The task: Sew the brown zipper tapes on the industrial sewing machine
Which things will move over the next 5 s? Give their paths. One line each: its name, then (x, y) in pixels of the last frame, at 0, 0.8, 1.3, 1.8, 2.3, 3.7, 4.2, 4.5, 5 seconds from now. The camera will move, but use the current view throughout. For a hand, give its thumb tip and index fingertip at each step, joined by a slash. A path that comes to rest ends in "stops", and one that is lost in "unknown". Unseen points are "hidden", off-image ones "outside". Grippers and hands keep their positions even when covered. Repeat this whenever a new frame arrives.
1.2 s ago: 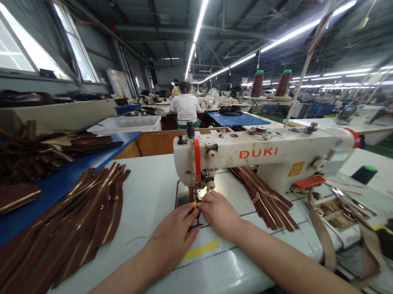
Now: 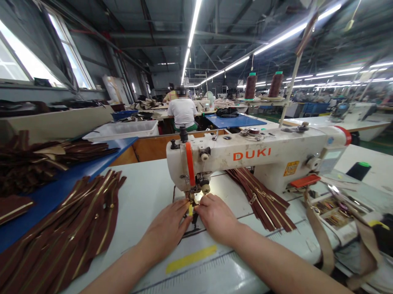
brown zipper tape with gold teeth: (189, 195) (183, 198) (174, 216) (160, 256) (133, 268) (130, 264) (132, 260) (134, 258) (136, 258)
left hand: (190, 216)/(193, 204) (184, 223)/(187, 213) (168, 233)/(186, 221) (189, 246)/(183, 255) (116, 265)/(107, 284) (179, 229)/(187, 232) (175, 232)/(190, 224) (173, 236)/(190, 227) (174, 235)/(190, 228)
right hand: (197, 214)/(198, 217) (200, 211)/(197, 215) (202, 218)/(197, 222) (202, 243)/(200, 243) (179, 225)/(181, 231) (195, 217)/(193, 222) stops

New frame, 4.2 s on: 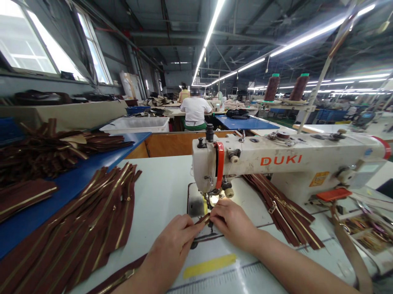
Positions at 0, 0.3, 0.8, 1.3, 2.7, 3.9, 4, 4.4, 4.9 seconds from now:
brown zipper tape with gold teeth: (150, 256) (152, 255) (153, 255) (198, 282) (206, 286) (221, 292) (220, 291) (219, 287) (215, 267)
left hand: (192, 232)/(208, 226) (189, 236)/(206, 228) (190, 235)/(206, 229) (204, 244)/(214, 247) (207, 244)/(216, 229) (206, 242)/(215, 229) (206, 242)/(215, 230) (207, 241)/(215, 226) (208, 230)/(216, 218)
right hand: (212, 216)/(210, 222) (212, 217)/(212, 222) (211, 217)/(211, 223) (210, 219)/(210, 222) (213, 214)/(210, 215) (228, 249)/(218, 249) (219, 245)/(214, 247) (216, 246)/(215, 248) (216, 236)/(215, 235)

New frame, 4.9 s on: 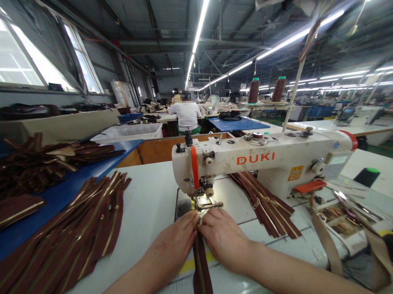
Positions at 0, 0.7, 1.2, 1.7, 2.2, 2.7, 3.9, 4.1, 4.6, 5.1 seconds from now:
brown zipper tape with gold teeth: (201, 265) (203, 258) (204, 259) (204, 260) (200, 262) (200, 258) (200, 257) (200, 258) (200, 263) (205, 270)
left hand: (194, 231)/(202, 219) (195, 221)/(202, 211) (194, 220)/(201, 214) (194, 221)/(202, 215) (194, 220)/(202, 220) (194, 219)/(200, 222) (193, 222)/(202, 219) (194, 221)/(201, 219) (194, 223)/(201, 216) outside/(217, 280)
right hand: (202, 236)/(201, 236) (202, 226)/(202, 227) (202, 226)/(202, 227) (201, 227)/(201, 228) (200, 231)/(200, 232) (200, 232)/(201, 231) (202, 229)/(202, 230) (203, 228)/(201, 229) (203, 225)/(203, 226) (215, 257)/(209, 267)

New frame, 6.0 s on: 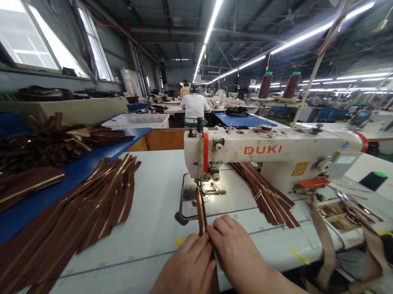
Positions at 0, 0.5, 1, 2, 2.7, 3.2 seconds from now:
brown zipper tape with gold teeth: (207, 243) (206, 246) (206, 246) (205, 241) (204, 233) (202, 217)
left hand: (212, 261)/(220, 252) (201, 232)/(210, 236) (201, 233)/(211, 232) (197, 236)/(212, 229) (197, 227)/(208, 218) (199, 210)/(205, 201)
right hand: (210, 244)/(207, 241) (213, 246)/(209, 240) (216, 241)/(210, 240) (215, 242)/(208, 236) (212, 230)/(210, 229) (208, 208)/(208, 208)

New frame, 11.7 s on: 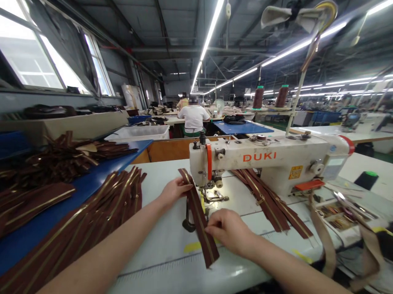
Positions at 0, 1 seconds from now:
left hand: (200, 185)/(198, 182) (203, 213)/(205, 201)
right hand: (209, 230)/(211, 236) (209, 212)/(207, 216)

